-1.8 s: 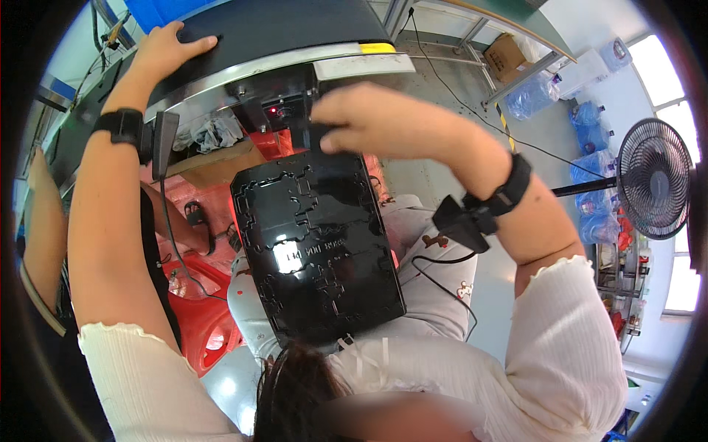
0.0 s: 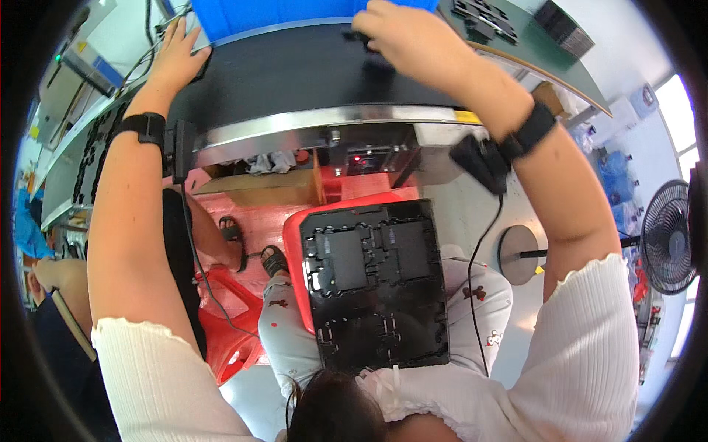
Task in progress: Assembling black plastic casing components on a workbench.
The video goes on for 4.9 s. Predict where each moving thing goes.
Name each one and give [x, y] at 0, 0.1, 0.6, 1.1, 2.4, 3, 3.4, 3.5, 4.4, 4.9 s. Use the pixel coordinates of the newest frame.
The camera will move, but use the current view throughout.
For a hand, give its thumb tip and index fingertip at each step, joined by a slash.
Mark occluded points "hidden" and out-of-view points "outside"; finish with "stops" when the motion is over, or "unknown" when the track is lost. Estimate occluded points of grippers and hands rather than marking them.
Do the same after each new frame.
black molded plastic tray: [97, 152] [97, 152] [97, 152] [97, 152] [380, 317] [375, 280] [373, 283] [372, 281] [376, 290] [376, 290]
flat black rectangular casing: [363, 40] [385, 80] [419, 288] [412, 320] hidden hidden hidden hidden hidden hidden
flat black rectangular casing: [199, 66] [212, 58] [237, 62] [371, 344] hidden hidden hidden hidden hidden hidden
flat black rectangular casing: hidden hidden hidden hidden hidden hidden hidden hidden [474, 26] [513, 166]
left hand: [205, 53]/[198, 32] [218, 56]/[215, 35] [261, 65]/[241, 38] [372, 359]/[387, 317] [311, 320]/[299, 297] [314, 293]/[311, 278] [318, 300]/[313, 289] [316, 300]/[314, 290] [248, 74]/[245, 60] [264, 54]/[289, 38]
right hand: [369, 41]/[366, 29] [412, 93]/[404, 75] [426, 327]/[415, 308] [418, 355]/[414, 330] [451, 313]/[441, 283] [414, 254]/[414, 232] [407, 254]/[407, 237] [402, 251]/[403, 235] [393, 31]/[408, 19] [434, 104]/[450, 105]

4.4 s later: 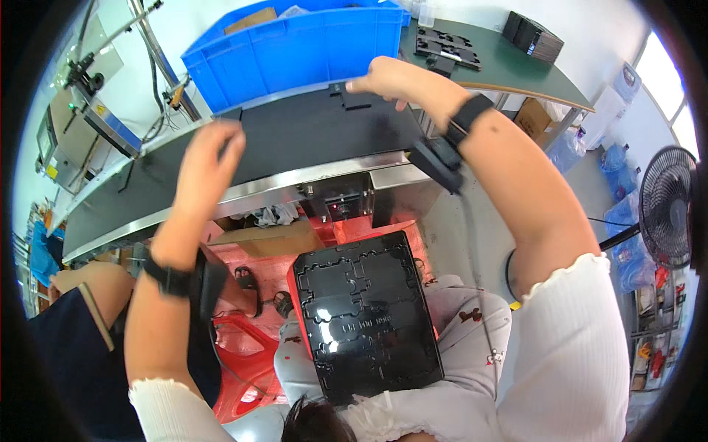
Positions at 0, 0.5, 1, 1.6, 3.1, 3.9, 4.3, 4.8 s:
black molded plastic tray: hidden hidden hidden [94, 259] [94, 259] [94, 259] [94, 259] [285, 144]
flat black rectangular casing: [356, 97] [371, 195] [405, 282] [396, 287] [391, 275] stops
flat black rectangular casing: [228, 119] [267, 117] [301, 181] [329, 288] stops
flat black rectangular casing: [124, 177] [124, 177] [124, 177] [124, 177] [394, 198] [403, 342] [398, 337] [398, 337]
flat black rectangular casing: hidden hidden [137, 226] [137, 226] [233, 119] [342, 351] [337, 348] [334, 344]
left hand: [239, 147]/[236, 135] [255, 123]/[275, 106] [313, 194]/[307, 157] [349, 303]/[335, 271] [242, 132]/[237, 103] [358, 379]/[354, 336] [353, 375]/[353, 355] [257, 175]/[273, 194]
right hand: [347, 94]/[363, 78] [381, 152]/[401, 149] [382, 298]/[402, 274] [400, 302]/[391, 281] [407, 194]/[396, 178] [405, 341]/[391, 323] [424, 392]/[419, 371] [456, 358]/[468, 335]

